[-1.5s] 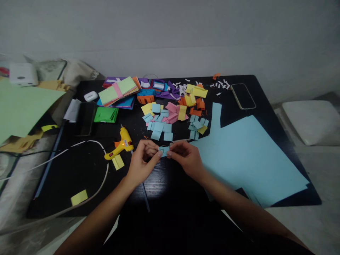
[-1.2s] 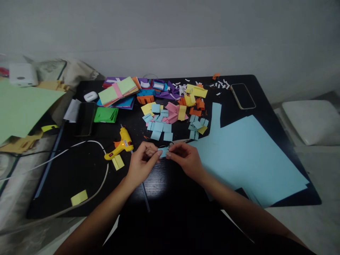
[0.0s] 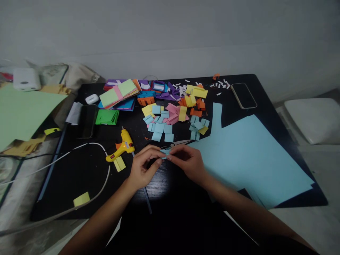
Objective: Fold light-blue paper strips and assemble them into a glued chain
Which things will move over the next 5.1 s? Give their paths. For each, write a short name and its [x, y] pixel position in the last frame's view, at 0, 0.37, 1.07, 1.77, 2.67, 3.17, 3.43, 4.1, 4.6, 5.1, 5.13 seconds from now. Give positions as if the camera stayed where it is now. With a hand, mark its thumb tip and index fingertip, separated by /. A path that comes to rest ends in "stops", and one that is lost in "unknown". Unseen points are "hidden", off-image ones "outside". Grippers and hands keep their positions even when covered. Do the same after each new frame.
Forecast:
small folded light-blue paper strip: [165, 153] [166, 153] [166, 153] [166, 151] [168, 153] [168, 152] [169, 150] [170, 148] [172, 145] [175, 142] [175, 142]
yellow hot glue gun: [124, 146] [124, 146] [124, 146] [124, 146] [124, 146] [124, 146] [124, 146] [127, 143] [135, 144] [150, 150] [151, 150]
left hand: [162, 159]/[165, 158] [165, 156]/[163, 150] [162, 155]/[164, 153] [163, 155]/[164, 154] [165, 155]/[167, 152] [167, 157]/[164, 150] [167, 158]/[159, 161] [125, 151]/[123, 143] [139, 151]/[137, 144] unknown
right hand: [167, 158]/[170, 155] [167, 158]/[172, 148] [167, 155]/[166, 153] [167, 156]/[168, 155] [166, 155]/[168, 152] [168, 151]/[173, 148] [170, 149]/[174, 148] [170, 150]/[172, 145] [170, 150]/[175, 144] [176, 143]/[176, 140] [176, 143]/[176, 140]

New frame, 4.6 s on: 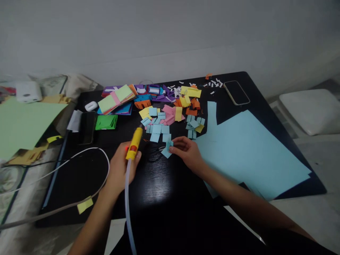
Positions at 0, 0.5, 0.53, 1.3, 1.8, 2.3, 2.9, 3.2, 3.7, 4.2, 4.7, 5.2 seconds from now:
small folded light-blue paper strip: [169, 145] [172, 141] [172, 141] [171, 142] [170, 142] [170, 142] [165, 149] stops
yellow hot glue gun: [133, 145] [148, 150] [149, 150] [151, 151] [155, 156] [133, 150] [147, 139] [148, 141] [150, 144] [148, 149] [151, 148] [152, 146]
right hand: [167, 149]/[172, 143] [173, 142]/[173, 139] [173, 142]/[173, 139] [172, 144]/[171, 139] [173, 144]/[171, 139] [173, 144]/[172, 140] [170, 150]/[166, 150] [166, 151]/[168, 146] [165, 152]/[166, 152] [166, 149]/[167, 149] [169, 147]/[169, 142] [164, 156]/[165, 146]

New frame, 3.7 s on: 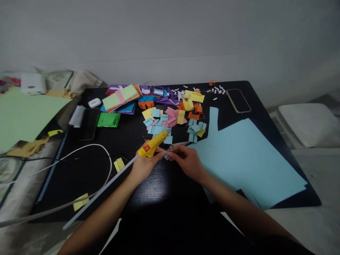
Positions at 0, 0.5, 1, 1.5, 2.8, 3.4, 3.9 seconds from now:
small folded light-blue paper strip: [166, 152] [166, 149] [169, 150] [166, 151] [171, 146] stops
yellow hot glue gun: [152, 145] [150, 149] [152, 149] [153, 147] [156, 158] [156, 163] [137, 151]
left hand: [166, 151]/[163, 152] [165, 150]/[158, 149] [165, 152]/[160, 149] [166, 152]/[160, 150] [160, 161]/[152, 167] [161, 165]/[153, 171] [144, 153]/[139, 153]
right hand: [166, 154]/[167, 154] [168, 150]/[168, 150] [171, 149]/[170, 144] [165, 158]/[166, 147] [171, 148]/[172, 144] [173, 146]/[173, 144] [170, 149]/[175, 146]

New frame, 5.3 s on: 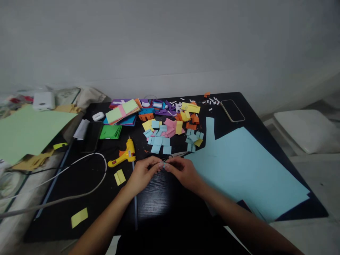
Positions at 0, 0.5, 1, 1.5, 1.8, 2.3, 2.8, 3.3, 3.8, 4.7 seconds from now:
left hand: [163, 164]/[163, 167] [164, 164]/[163, 165] [164, 164]/[165, 166] [164, 163]/[165, 166] [163, 164]/[164, 168] [163, 164]/[164, 161] [165, 163]/[164, 159] [165, 164]/[165, 161] [165, 164]/[166, 167] [164, 165]/[164, 168]
right hand: [164, 166]/[164, 165] [166, 165]/[164, 166] [166, 164]/[166, 166] [164, 164]/[165, 167] [164, 165]/[165, 169] [165, 164]/[165, 165] [168, 161]/[167, 158] [168, 161]/[168, 158] [167, 164]/[169, 157] [166, 166]/[168, 161]

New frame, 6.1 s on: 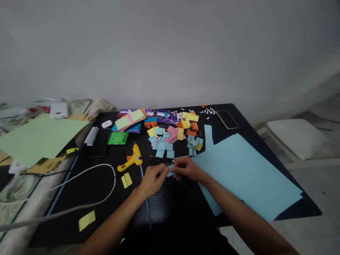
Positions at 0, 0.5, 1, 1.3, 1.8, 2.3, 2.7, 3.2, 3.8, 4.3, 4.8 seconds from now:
small folded light-blue paper strip: [171, 166] [170, 164] [184, 175] [186, 186] [174, 160] [177, 155] stops
left hand: [169, 168]/[165, 179] [173, 168]/[167, 177] [176, 172]/[168, 185] [165, 187]/[161, 192] [163, 204]/[165, 202] [160, 194]/[155, 197] [168, 185]/[167, 191] [166, 187]/[166, 194] [170, 186]/[173, 191] [175, 192]/[176, 195] [183, 207]/[188, 203]
right hand: [170, 169]/[175, 172] [173, 168]/[177, 170] [174, 176]/[184, 183] [175, 176]/[184, 178] [177, 152]/[187, 157] [186, 164]/[181, 165] [186, 183]/[184, 184] [183, 189]/[180, 191] [183, 186]/[178, 186] [193, 180]/[191, 183] [200, 183]/[196, 164]

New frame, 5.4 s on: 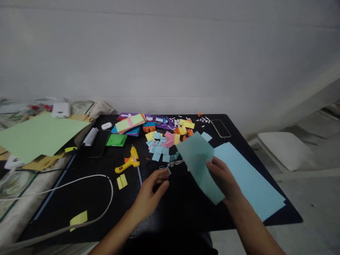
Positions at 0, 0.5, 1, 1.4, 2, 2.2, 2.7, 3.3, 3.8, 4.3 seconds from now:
light-blue paper sheet: [202, 165] [165, 141] [161, 140] [162, 153] [153, 151] [154, 153] [155, 160] [155, 164] [154, 164] [151, 173]
left hand: [169, 180]/[170, 171] [159, 135]/[157, 131] [149, 135]/[151, 139] [168, 150]/[167, 131] [163, 144]/[161, 138] [166, 149]/[162, 138] [163, 143]/[161, 140] [161, 142]/[161, 144] [162, 143]/[158, 144] [161, 143]/[158, 147]
right hand: [204, 159]/[193, 157] [185, 135]/[173, 131] [177, 131]/[178, 126] [172, 138]/[172, 136] [173, 137]/[173, 132] [171, 138]/[174, 134] [165, 142]/[168, 136] [165, 143]/[168, 139] [163, 144]/[167, 141] [166, 147]/[166, 141]

